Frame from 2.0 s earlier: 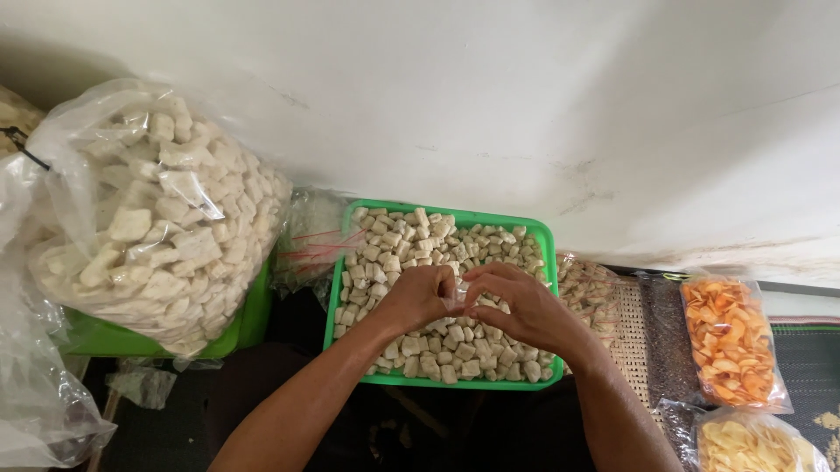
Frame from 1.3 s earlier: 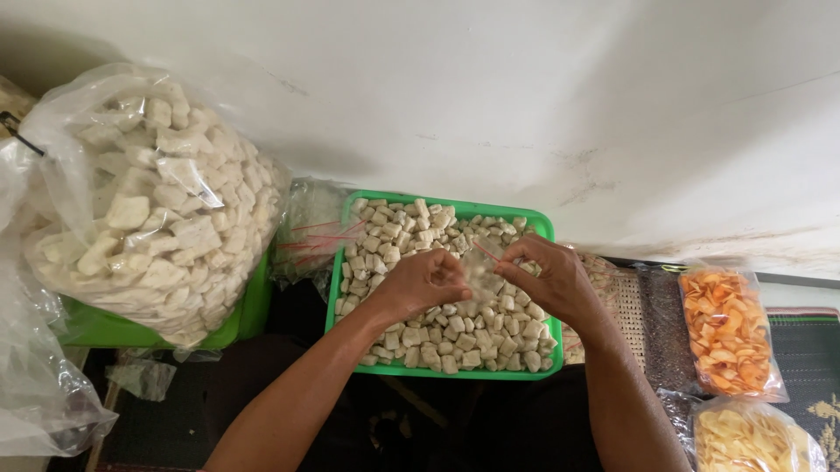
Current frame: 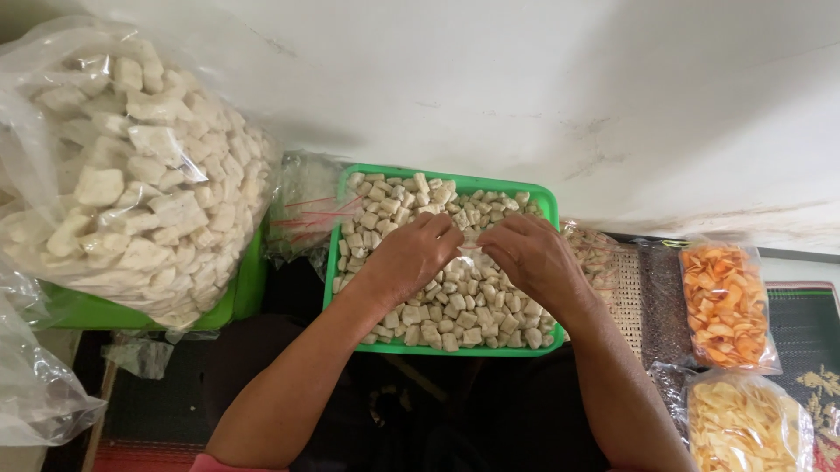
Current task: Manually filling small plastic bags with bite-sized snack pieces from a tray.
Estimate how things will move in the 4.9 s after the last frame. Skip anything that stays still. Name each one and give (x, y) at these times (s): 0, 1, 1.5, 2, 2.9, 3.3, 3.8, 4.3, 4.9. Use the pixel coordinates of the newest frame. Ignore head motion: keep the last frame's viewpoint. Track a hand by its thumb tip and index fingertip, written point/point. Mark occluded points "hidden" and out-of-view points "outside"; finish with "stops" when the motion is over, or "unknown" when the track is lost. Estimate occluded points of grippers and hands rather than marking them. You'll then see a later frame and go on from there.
small clear zip bag with red seal: (469, 258) (460, 223) (457, 222) (461, 221) (467, 235) (468, 242) stops
left hand: (453, 246)/(450, 241) (430, 225)/(437, 221) (425, 225)/(434, 220) (429, 223)/(433, 223) (435, 231)/(443, 230) (437, 238)/(446, 237) (450, 234)/(449, 234) (455, 233)/(453, 232) (439, 231)/(446, 228)
right hand: (486, 248)/(482, 245) (509, 293)/(491, 260) (519, 217)/(512, 197) (513, 236)/(502, 228) (520, 254)/(512, 239) (488, 230)/(493, 212) (468, 235)/(463, 227) (477, 242)/(466, 221) (482, 234)/(467, 220)

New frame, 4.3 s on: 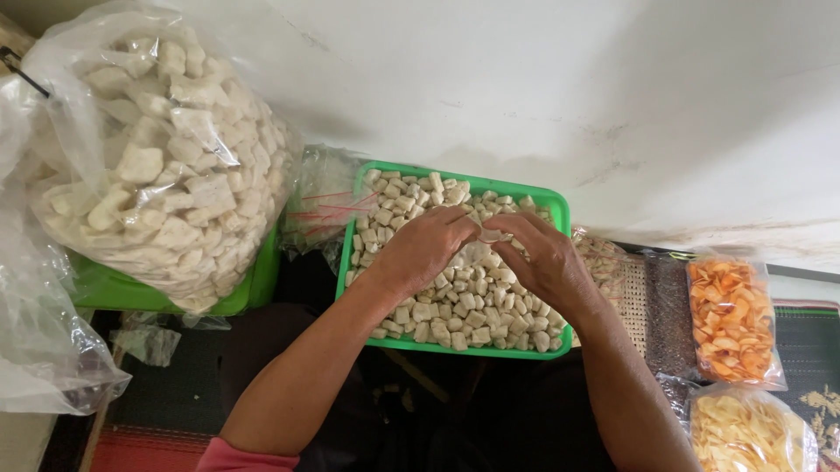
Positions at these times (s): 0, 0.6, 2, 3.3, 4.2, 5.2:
small clear zip bag with red seal: (480, 246) (478, 245) (480, 236) (470, 223) (483, 238) (471, 245)
left hand: (473, 235)/(471, 233) (455, 232)/(462, 230) (451, 232)/(453, 234) (457, 213)/(449, 216) (461, 233)/(465, 234) (465, 230)/(461, 225)
right hand: (495, 244)/(485, 223) (500, 237)/(486, 222) (504, 229)/(507, 219) (520, 282)/(504, 263) (503, 224)/(496, 219) (494, 236)/(477, 233)

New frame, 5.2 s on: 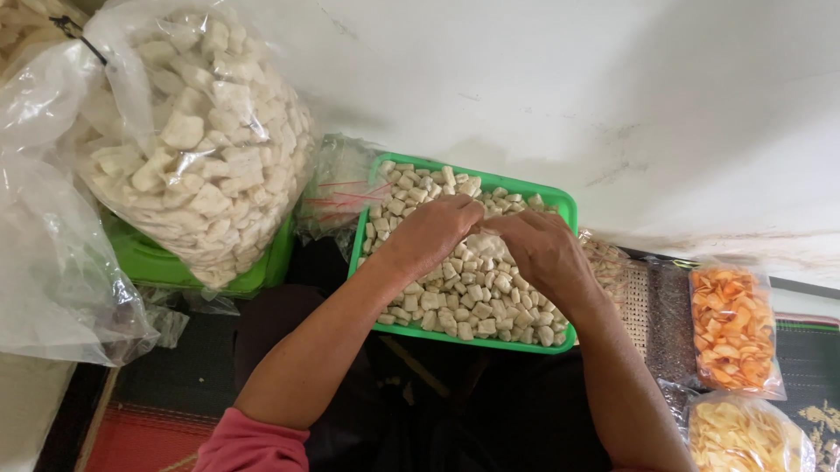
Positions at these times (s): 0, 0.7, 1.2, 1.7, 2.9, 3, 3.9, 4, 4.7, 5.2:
small clear zip bag with red seal: (483, 241) (457, 197) (464, 208) (478, 213) (473, 214) (474, 214) (475, 232) (480, 228) (481, 201) (507, 215)
left hand: (477, 226)/(473, 221) (443, 194)/(434, 193) (451, 195)/(440, 201) (454, 205)/(449, 205) (458, 204)/(453, 201) (460, 203)/(455, 200) (464, 219)/(464, 214) (463, 217)/(461, 213) (461, 196)/(459, 195) (472, 206)/(474, 200)
right hand: (505, 233)/(489, 229) (485, 200)/(478, 192) (486, 215)/(498, 213) (506, 200)/(508, 187) (515, 243)/(506, 228) (507, 243)/(500, 233) (484, 221)/(475, 218) (502, 214)/(484, 211) (519, 230)/(515, 223) (503, 243)/(513, 244)

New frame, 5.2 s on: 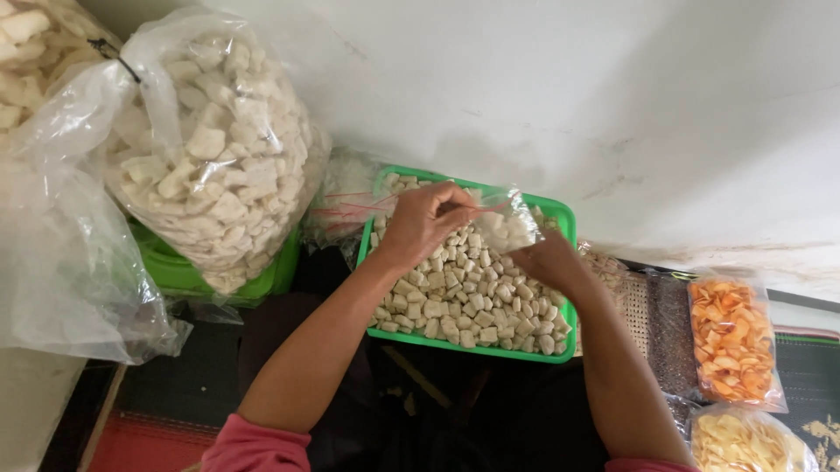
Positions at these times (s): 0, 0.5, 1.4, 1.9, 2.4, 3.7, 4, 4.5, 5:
small clear zip bag with red seal: (507, 223) (493, 247) (479, 262) (477, 230) (483, 237) (488, 250) (486, 257) (483, 259) (479, 259)
left hand: (472, 214)/(474, 208) (479, 238)/(477, 236) (482, 243)/(480, 236) (467, 219)/(462, 220) (466, 226)/(462, 227) (477, 241)/(475, 240) (477, 241)/(475, 241) (479, 242)/(474, 240) (469, 243)/(471, 239)
right hand: (503, 251)/(513, 252) (508, 227)/(508, 221) (495, 252)/(502, 250) (518, 296)/(518, 289) (526, 269)/(514, 254) (504, 245)/(515, 246) (508, 257)/(514, 246) (500, 263)/(497, 249) (500, 252)/(487, 252)

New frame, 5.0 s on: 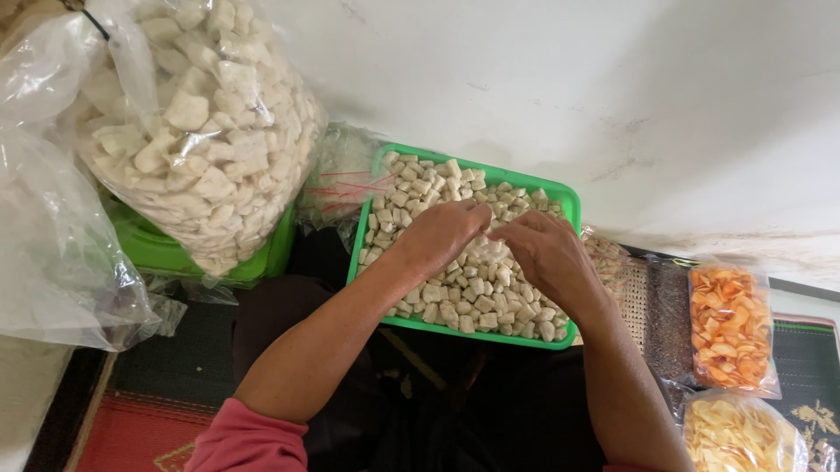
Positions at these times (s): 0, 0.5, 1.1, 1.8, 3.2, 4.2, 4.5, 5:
small clear zip bag with red seal: (486, 245) (490, 240) (489, 230) (481, 231) (485, 221) (489, 224) (490, 225) (483, 235)
left hand: (475, 229)/(478, 225) (476, 227)/(480, 225) (477, 211)/(477, 215) (471, 218)/(471, 217) (468, 209)/(471, 210) (469, 210)/(468, 214) (468, 213)/(469, 215) (468, 221)/(469, 222)
right hand: (509, 239)/(494, 238) (512, 238)/(498, 226) (514, 228)/(508, 226) (536, 213)/(538, 200) (502, 248)/(504, 245) (516, 245)/(507, 244) (519, 247)/(507, 239) (497, 219)/(499, 214)

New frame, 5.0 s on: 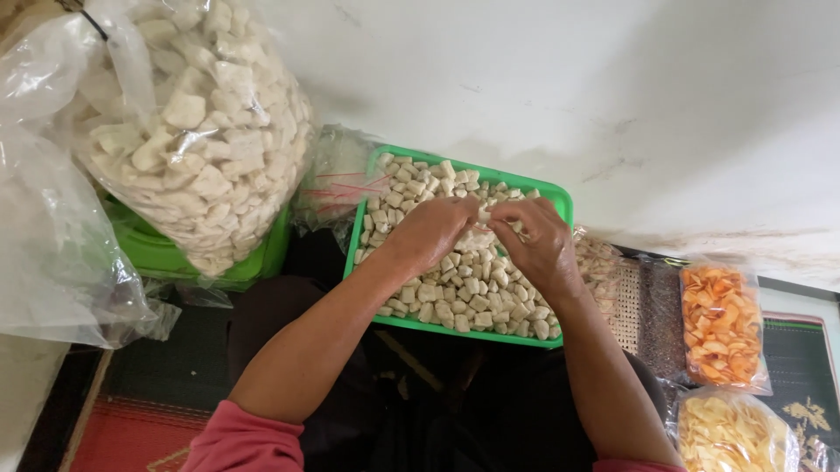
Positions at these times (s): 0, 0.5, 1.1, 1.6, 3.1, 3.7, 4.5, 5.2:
small clear zip bag with red seal: (478, 236) (479, 240) (477, 244) (479, 244) (490, 246) (616, 216) (586, 255) (592, 242)
left hand: (463, 222)/(465, 223) (468, 226)/(467, 230) (469, 227)/(469, 228) (471, 227)/(470, 229) (491, 236)/(490, 237) (477, 226)/(475, 215) (448, 214)/(452, 205) (460, 242)/(463, 232)
right hand: (492, 220)/(493, 215) (490, 222)/(490, 226) (489, 227)/(490, 229) (494, 241)/(493, 232) (498, 245)/(504, 241) (646, 221)/(645, 219) (584, 263)/(582, 259) (622, 213)/(613, 207)

